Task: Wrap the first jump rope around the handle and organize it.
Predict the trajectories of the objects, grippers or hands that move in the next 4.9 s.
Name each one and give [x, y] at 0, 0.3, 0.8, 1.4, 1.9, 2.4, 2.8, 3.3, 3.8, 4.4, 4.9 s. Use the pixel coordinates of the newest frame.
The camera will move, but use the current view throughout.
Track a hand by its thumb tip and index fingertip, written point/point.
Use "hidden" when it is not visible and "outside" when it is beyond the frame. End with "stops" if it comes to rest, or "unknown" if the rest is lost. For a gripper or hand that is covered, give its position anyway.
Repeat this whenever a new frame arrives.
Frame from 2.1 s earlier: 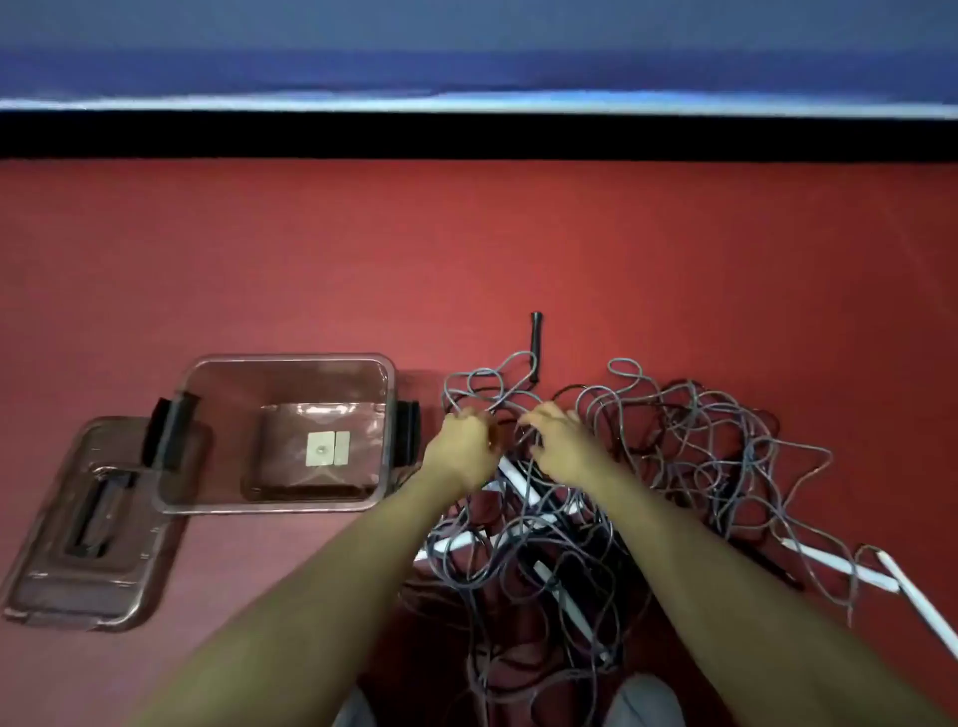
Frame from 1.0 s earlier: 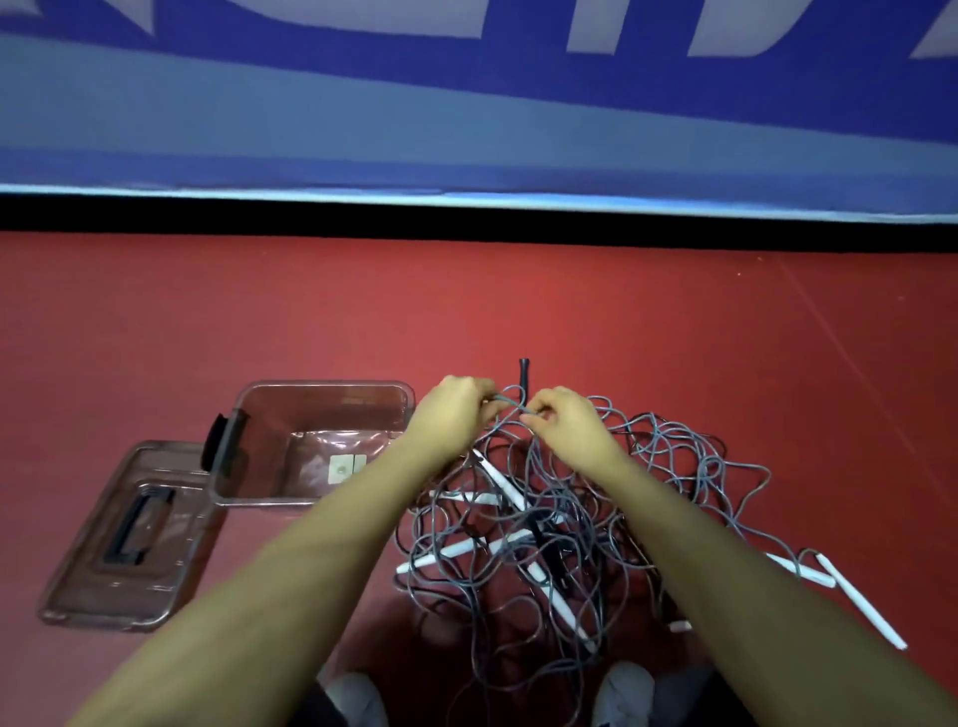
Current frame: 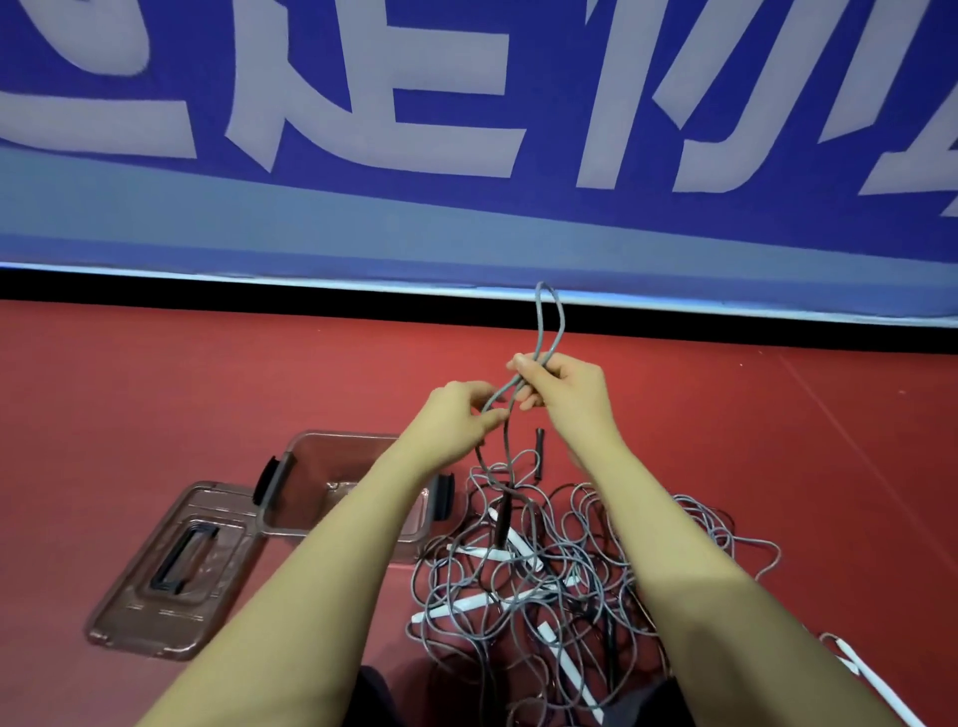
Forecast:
gray jump rope with black handles: [512, 402] [499, 380] [468, 383] [504, 382] [485, 368] [501, 379] [475, 386] [504, 392] [496, 389] [499, 381] [514, 391]
left hand: [507, 407]/[511, 408] [507, 383]/[505, 407] [465, 333]/[433, 331] [502, 388]/[486, 413] [480, 327]/[462, 354] [499, 391]/[490, 407] [490, 324]/[487, 354] [499, 421]/[506, 409] [498, 348]/[502, 373] [485, 334]/[495, 348] [515, 404]/[515, 404]
right hand: [519, 359]/[509, 368] [522, 371]/[514, 371] [492, 401]/[481, 415] [547, 327]/[530, 328] [483, 407]/[482, 421] [538, 339]/[525, 345] [466, 434]/[465, 434] [536, 337]/[531, 351] [513, 415]/[498, 382] [499, 390]/[501, 404] [540, 335]/[528, 345]

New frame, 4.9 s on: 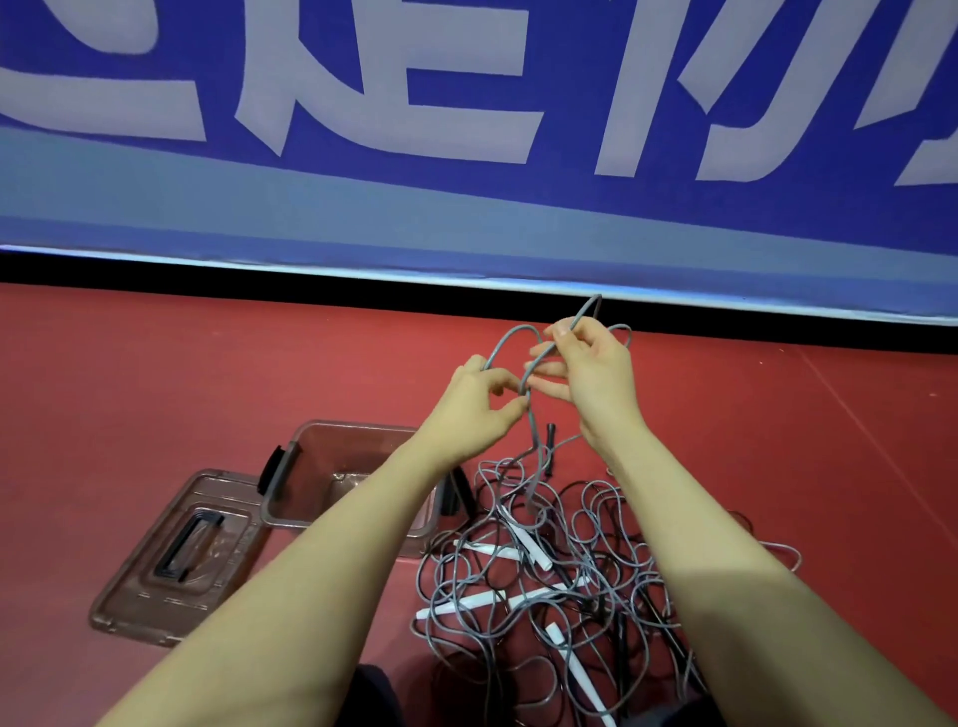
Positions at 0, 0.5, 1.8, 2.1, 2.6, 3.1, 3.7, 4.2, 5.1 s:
gray jump rope with black handles: [528, 384] [501, 394] [509, 378] [497, 381] [497, 383] [521, 387] [506, 379] [530, 387] [520, 391]
left hand: [528, 397]/[528, 397] [500, 330]/[494, 357] [503, 356]/[499, 361] [486, 345]/[483, 363] [487, 320]/[487, 338] [519, 397]/[520, 384] [506, 323]/[494, 348] [540, 400]/[536, 395] [506, 357]/[520, 340]
right hand: [557, 325]/[545, 335] [488, 410]/[482, 404] [522, 353]/[525, 348] [535, 388]/[523, 383] [503, 409]/[491, 421] [532, 327]/[519, 336] [515, 413]/[515, 419] [554, 306]/[539, 327] [539, 358]/[527, 368]

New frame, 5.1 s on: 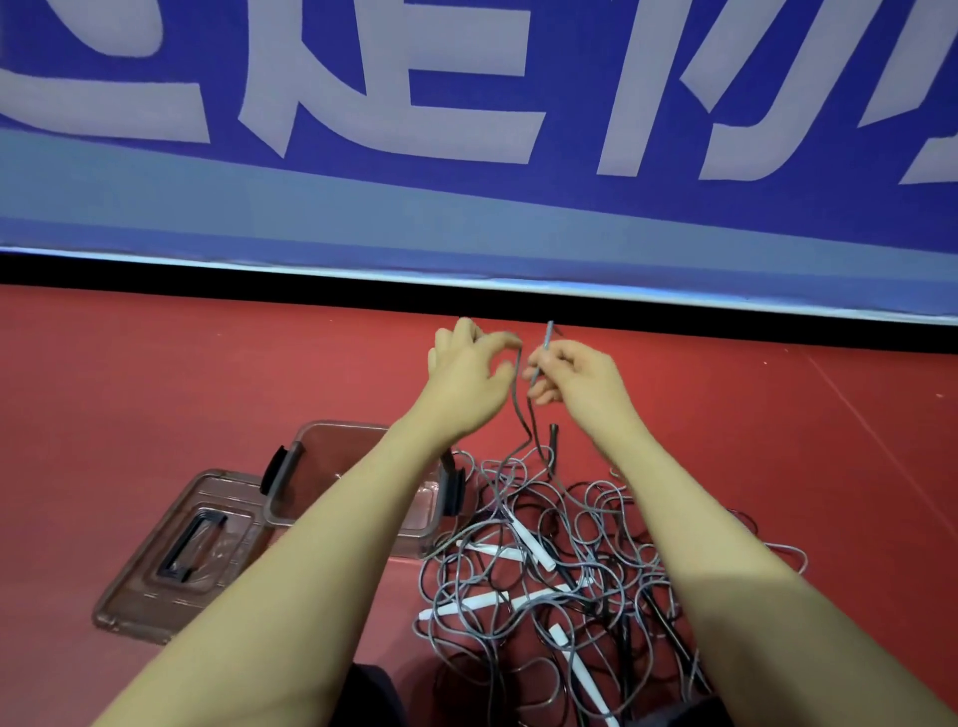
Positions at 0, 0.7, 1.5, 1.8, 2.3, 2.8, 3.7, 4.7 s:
gray jump rope with black handles: [522, 390] [542, 377] [539, 390] [531, 383] [507, 386] [536, 393] [500, 403] [518, 363]
left hand: [509, 356]/[523, 338] [545, 371]/[538, 373] [548, 401]/[543, 389] [537, 370]/[532, 371] [517, 316]/[519, 337] [536, 388]/[532, 406] [527, 316]/[540, 343] [503, 362]/[487, 368]
right hand: [542, 356]/[530, 366] [589, 299]/[570, 297] [575, 307]/[556, 313] [575, 307]/[562, 303] [507, 391]/[505, 404] [573, 326]/[558, 333] [476, 411]/[476, 410] [550, 326]/[568, 372]

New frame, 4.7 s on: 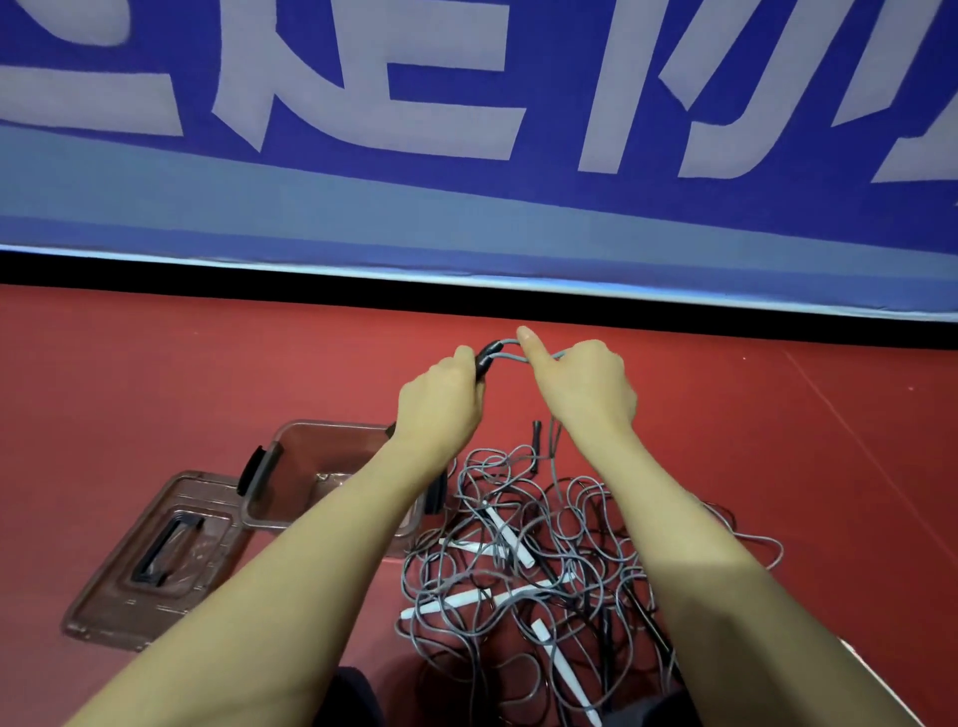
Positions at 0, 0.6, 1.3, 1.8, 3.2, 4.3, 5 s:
gray jump rope with black handles: [494, 360] [474, 364] [466, 361] [465, 358] [450, 359] [497, 375] [480, 396]
left hand: [479, 359]/[464, 365] [468, 356]/[464, 350] [460, 350]/[457, 341] [467, 347]/[454, 343] [447, 291]/[437, 325] [487, 398]/[487, 319] [453, 387]/[447, 383]
right hand: [525, 323]/[545, 369] [503, 366]/[501, 344] [501, 339]/[490, 346] [504, 342]/[479, 332] [495, 327]/[498, 378] [550, 322]/[550, 368] [539, 388]/[511, 364]

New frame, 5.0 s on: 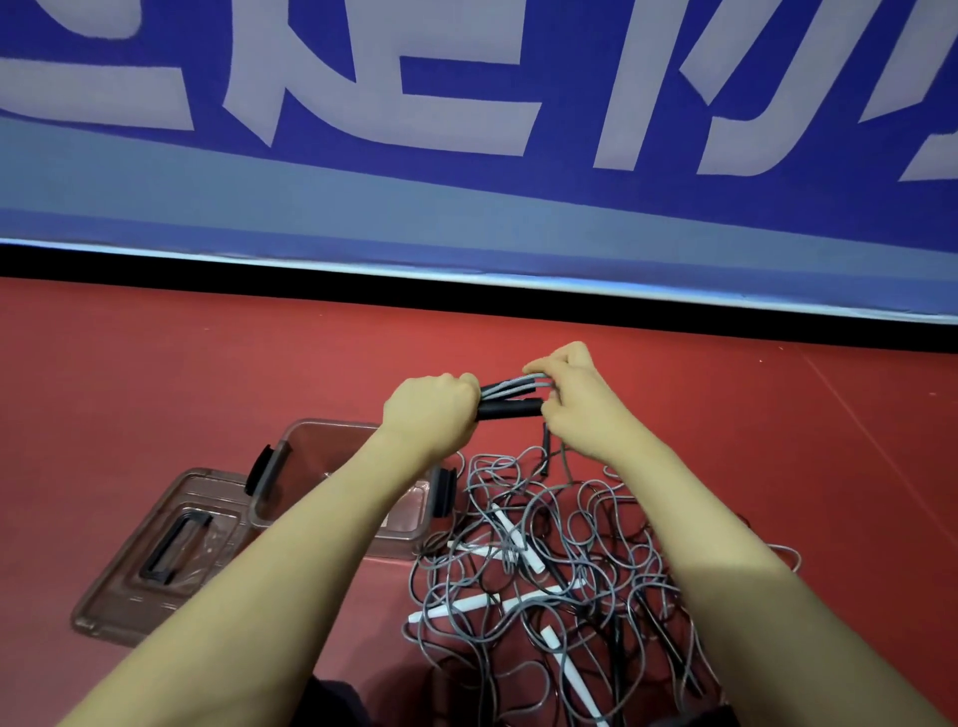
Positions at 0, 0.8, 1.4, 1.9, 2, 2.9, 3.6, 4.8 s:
gray jump rope with black handles: [494, 400] [468, 376] [512, 416] [485, 361] [466, 369] [541, 414] [486, 371] [532, 419]
left hand: [466, 391]/[459, 386] [447, 378]/[436, 377] [492, 409]/[489, 404] [468, 370]/[461, 369] [440, 382]/[435, 376] [521, 400]/[527, 395] [468, 390]/[458, 383] [512, 410]/[512, 404]
right hand: [555, 393]/[525, 367] [522, 404]/[515, 412] [527, 365]/[556, 373] [520, 400]/[531, 413] [510, 412]/[536, 428] [551, 366]/[582, 383] [516, 410]/[531, 420] [547, 388]/[558, 383]

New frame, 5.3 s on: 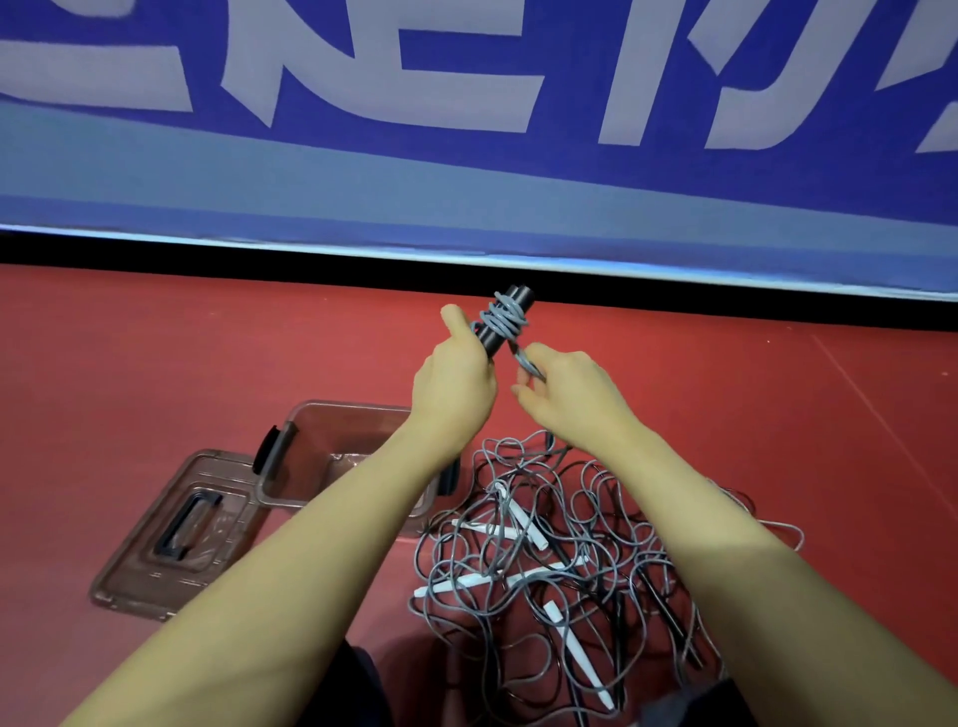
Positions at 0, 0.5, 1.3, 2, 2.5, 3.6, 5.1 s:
gray jump rope with black handles: [493, 331] [492, 371] [509, 370] [461, 340] [489, 386] [466, 315] [504, 336]
left hand: [477, 346]/[467, 330] [458, 371]/[462, 362] [507, 379]/[507, 325] [431, 353]/[428, 331] [436, 401]/[445, 381] [452, 338]/[428, 318] [509, 361]/[468, 342]
right hand: [517, 383]/[523, 381] [525, 361]/[513, 347] [536, 357]/[529, 350] [485, 387]/[480, 385] [505, 330]/[523, 364] [485, 367]/[498, 363] [512, 353]/[515, 373]

